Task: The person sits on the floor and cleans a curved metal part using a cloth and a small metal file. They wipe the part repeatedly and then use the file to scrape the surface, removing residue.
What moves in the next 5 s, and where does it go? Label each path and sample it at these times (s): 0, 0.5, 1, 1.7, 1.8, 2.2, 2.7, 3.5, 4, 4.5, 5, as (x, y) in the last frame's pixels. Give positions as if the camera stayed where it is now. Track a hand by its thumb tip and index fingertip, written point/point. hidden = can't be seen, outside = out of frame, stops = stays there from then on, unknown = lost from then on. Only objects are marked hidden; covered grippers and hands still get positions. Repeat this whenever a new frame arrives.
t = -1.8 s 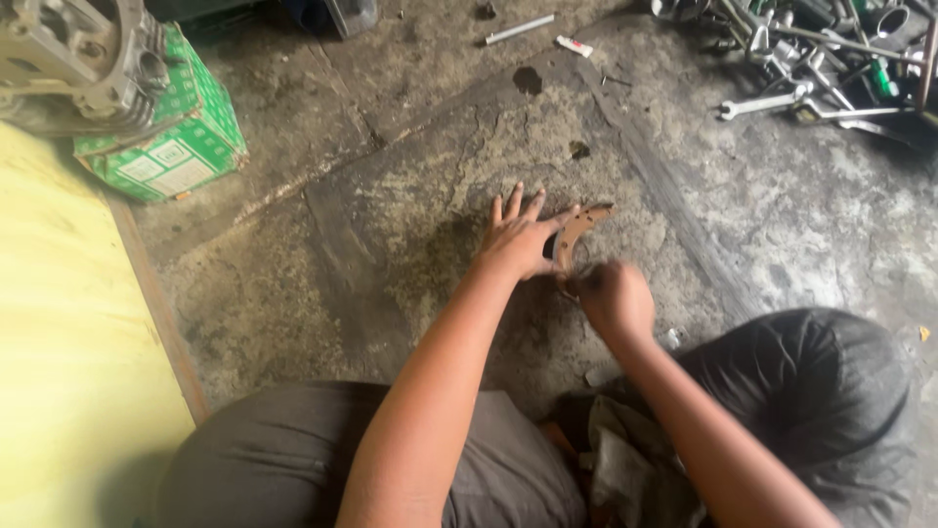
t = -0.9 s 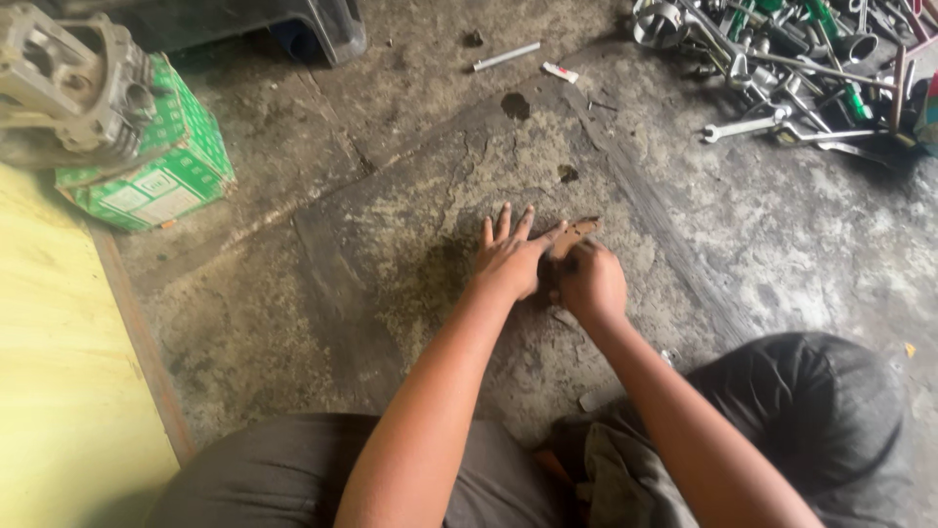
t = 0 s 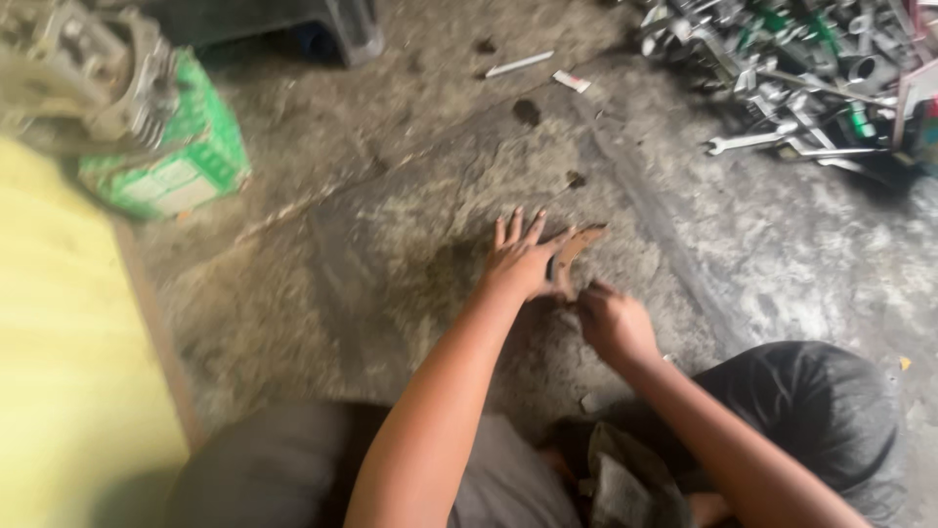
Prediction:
small dark metal scraper: hidden hidden hidden hidden hidden (589, 269) (592, 257) (601, 256) (604, 251) (582, 272) (591, 273)
left hand: (557, 291)/(572, 229) (535, 279)/(581, 232) (558, 268)/(580, 230) (556, 284)/(576, 240) (553, 297)/(573, 245) (541, 293)/(567, 236) (553, 306)/(573, 239) (550, 299)/(570, 234) (556, 303)/(568, 233) (544, 295)/(569, 231) (540, 276)/(572, 226)
right hand: (575, 296)/(585, 297) (572, 281)/(577, 274) (578, 302)/(580, 305) (574, 316)/(574, 315) (589, 316)/(579, 321) (589, 273)/(595, 260) (582, 264)/(581, 247) (590, 255)/(591, 247) (591, 252)/(593, 241) (569, 275)/(570, 265) (580, 276)/(584, 266)

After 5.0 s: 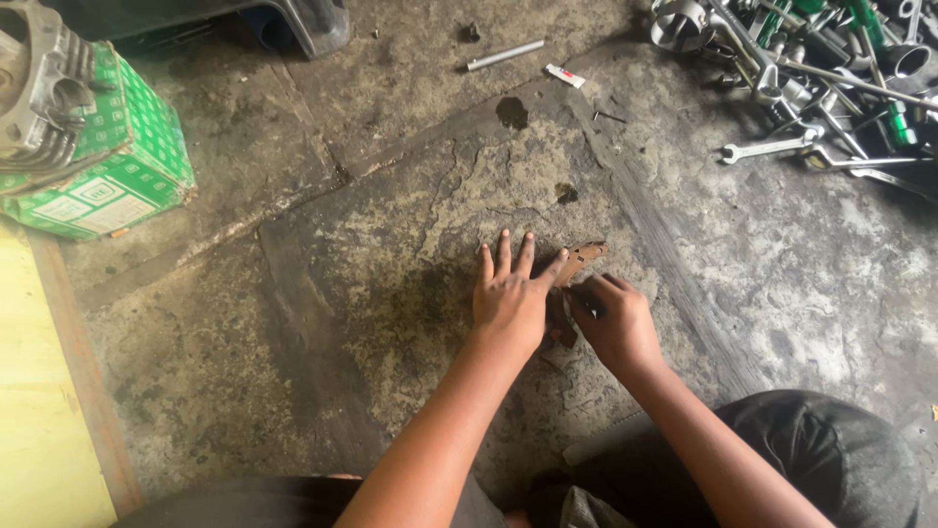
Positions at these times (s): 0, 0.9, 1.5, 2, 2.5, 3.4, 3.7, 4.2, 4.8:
small dark metal scraper: (586, 302) (591, 286) (602, 278) (605, 278) (607, 278) (581, 299) (580, 297) (579, 302) (600, 278)
left hand: (529, 299)/(566, 245) (550, 330)/(563, 251) (555, 337)/(560, 255) (557, 338)/(561, 254) (556, 337)/(562, 255) (555, 333)/(563, 252) (559, 330)/(563, 250) (556, 326)/(563, 250) (553, 336)/(559, 256)
right hand: (574, 304)/(578, 294) (574, 289)/(578, 282) (584, 277)/(587, 273) (589, 277)/(591, 272) (589, 276)/(590, 274) (572, 291)/(577, 285) (568, 297)/(570, 287) (562, 297)/(568, 295) (586, 275)/(590, 271)

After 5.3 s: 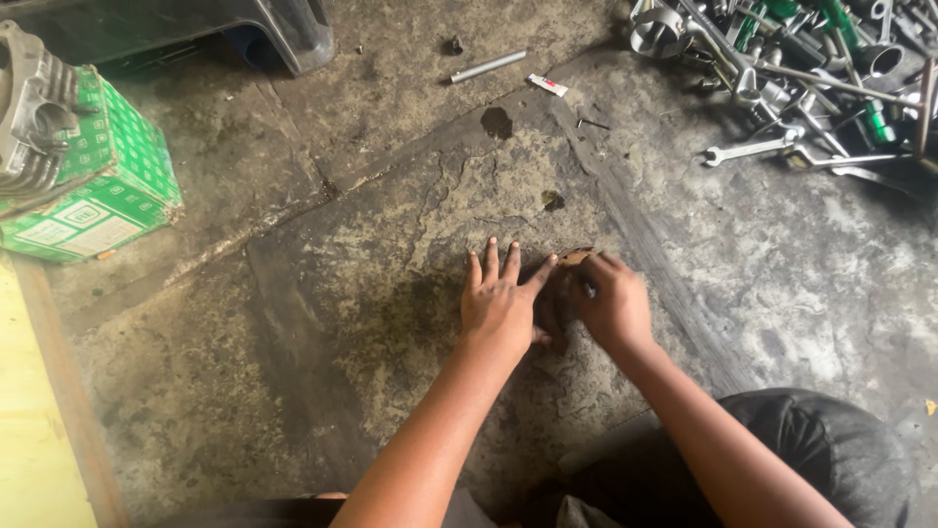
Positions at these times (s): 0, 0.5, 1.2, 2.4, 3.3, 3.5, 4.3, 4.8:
small dark metal scraper: (588, 286) (587, 291) (595, 270) hidden (596, 267) (597, 269) (598, 276) hidden
left hand: (545, 339)/(551, 255) (538, 337)/(551, 257) (543, 341)/(552, 258) (542, 330)/(557, 253) (545, 336)/(556, 252) (542, 335)/(556, 253) (546, 336)/(557, 252) (547, 318)/(560, 242)
right hand: (573, 278)/(578, 275) (570, 285)/(572, 280) (587, 265)/(583, 255) (578, 277)/(580, 267) (587, 258)/(590, 258) (580, 276)/(588, 270) (593, 269)/(596, 266) (571, 277)/(578, 273)

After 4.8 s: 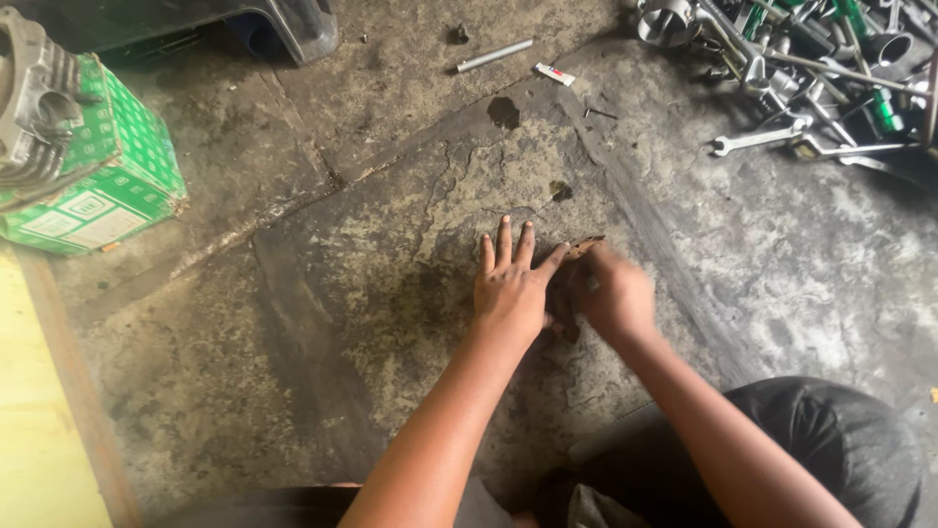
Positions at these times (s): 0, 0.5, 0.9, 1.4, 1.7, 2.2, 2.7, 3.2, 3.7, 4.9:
rusty curved brake shoe: (558, 279) (557, 285) (550, 283) (552, 281) (554, 283) (559, 285) (584, 279) (585, 275) (597, 257) (601, 231)
small dark metal scraper: hidden hidden hidden hidden (595, 278) (656, 235) (635, 238) (613, 247) (588, 252) (640, 221)
left hand: (553, 314)/(566, 238) (544, 320)/(558, 246) (540, 325)/(557, 245) (538, 325)/(557, 247) (547, 332)/(556, 252) (566, 328)/(568, 259) (609, 352)/(607, 367) (596, 258)/(568, 269) (555, 299)/(529, 262) (555, 257)/(528, 261)
right hand: (577, 273)/(585, 269) (585, 273)/(594, 269) (578, 274)/(579, 269) (565, 289)/(579, 286) (584, 272)/(586, 268) (649, 229)/(653, 236) (623, 241)/(635, 237) (601, 252)/(608, 247) (573, 261)/(582, 248) (623, 221)/(623, 209)

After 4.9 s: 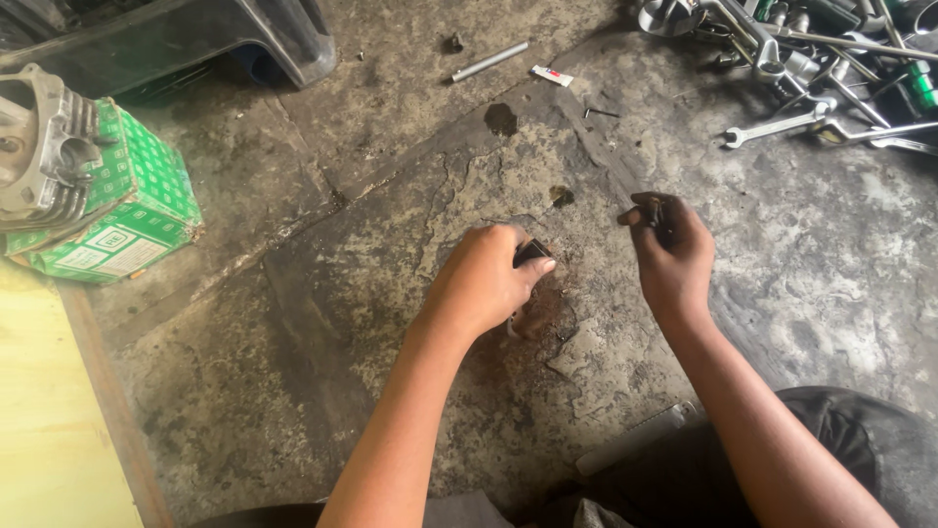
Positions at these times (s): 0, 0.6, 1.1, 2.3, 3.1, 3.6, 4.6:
rusty curved brake shoe: (525, 264) (518, 268) (514, 271) (517, 300) (549, 315) (568, 291) (532, 289)
small dark metal scraper: (655, 216) (658, 216) (658, 218) (638, 219) (600, 240) (604, 245) (588, 343)
left hand: (551, 263)/(526, 266) (541, 276)/(519, 285) (518, 265)/(507, 265) (506, 225)/(505, 233) (531, 218)/(524, 246) (536, 244)/(519, 247) (521, 245)/(527, 217)
right hand: (636, 216)/(636, 202) (642, 217)/(636, 203) (643, 216)/(638, 203) (624, 226)/(619, 219) (609, 246)/(597, 244) (598, 247)/(596, 248) (544, 306)/(546, 320)

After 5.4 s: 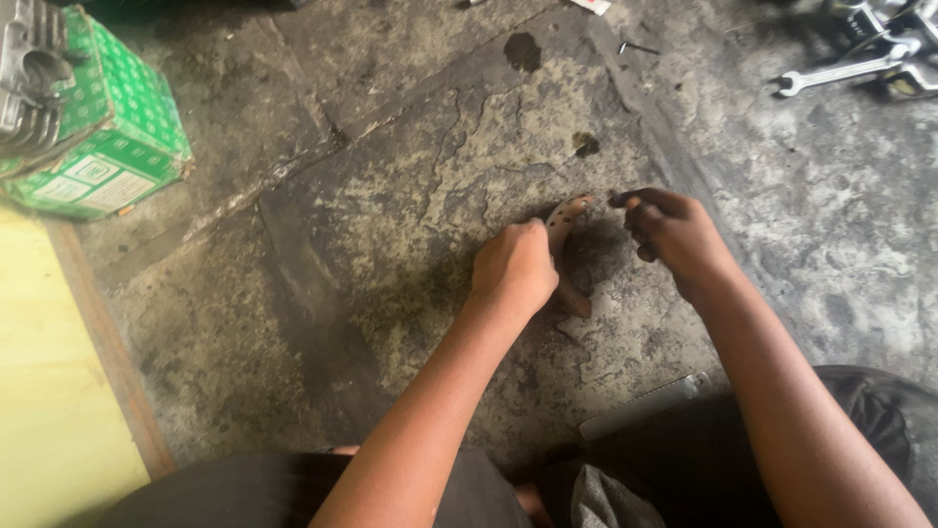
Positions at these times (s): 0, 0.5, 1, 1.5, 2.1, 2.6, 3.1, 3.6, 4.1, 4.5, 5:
rusty curved brake shoe: (558, 249) (552, 262) (555, 267) (564, 254) (567, 253) (567, 252) (565, 250) (569, 261) (528, 182) (545, 179) (530, 171)
small dark metal scraper: (621, 201) (595, 245) (623, 228) (613, 237) (623, 227) (620, 233) (649, 204) (682, 171) (686, 155) (679, 155) (672, 157)
left hand: (547, 260)/(537, 250) (538, 259)/(540, 232) (543, 261)/(540, 239) (546, 262)/(542, 250) (542, 260)/(542, 255) (544, 259)/(544, 252) (544, 258)/(542, 248) (544, 259)/(543, 248) (507, 194)/(501, 157) (522, 203)/(517, 168) (528, 189)/(517, 193)
right hand: (634, 202)/(623, 200) (580, 251)/(582, 237) (602, 232)/(612, 228) (592, 240)/(601, 237) (603, 235)/(602, 232) (593, 235)/(598, 232) (584, 248)/(590, 245) (679, 170)/(688, 188) (685, 155)/(694, 174) (679, 159)/(685, 177) (672, 160)/(678, 178)

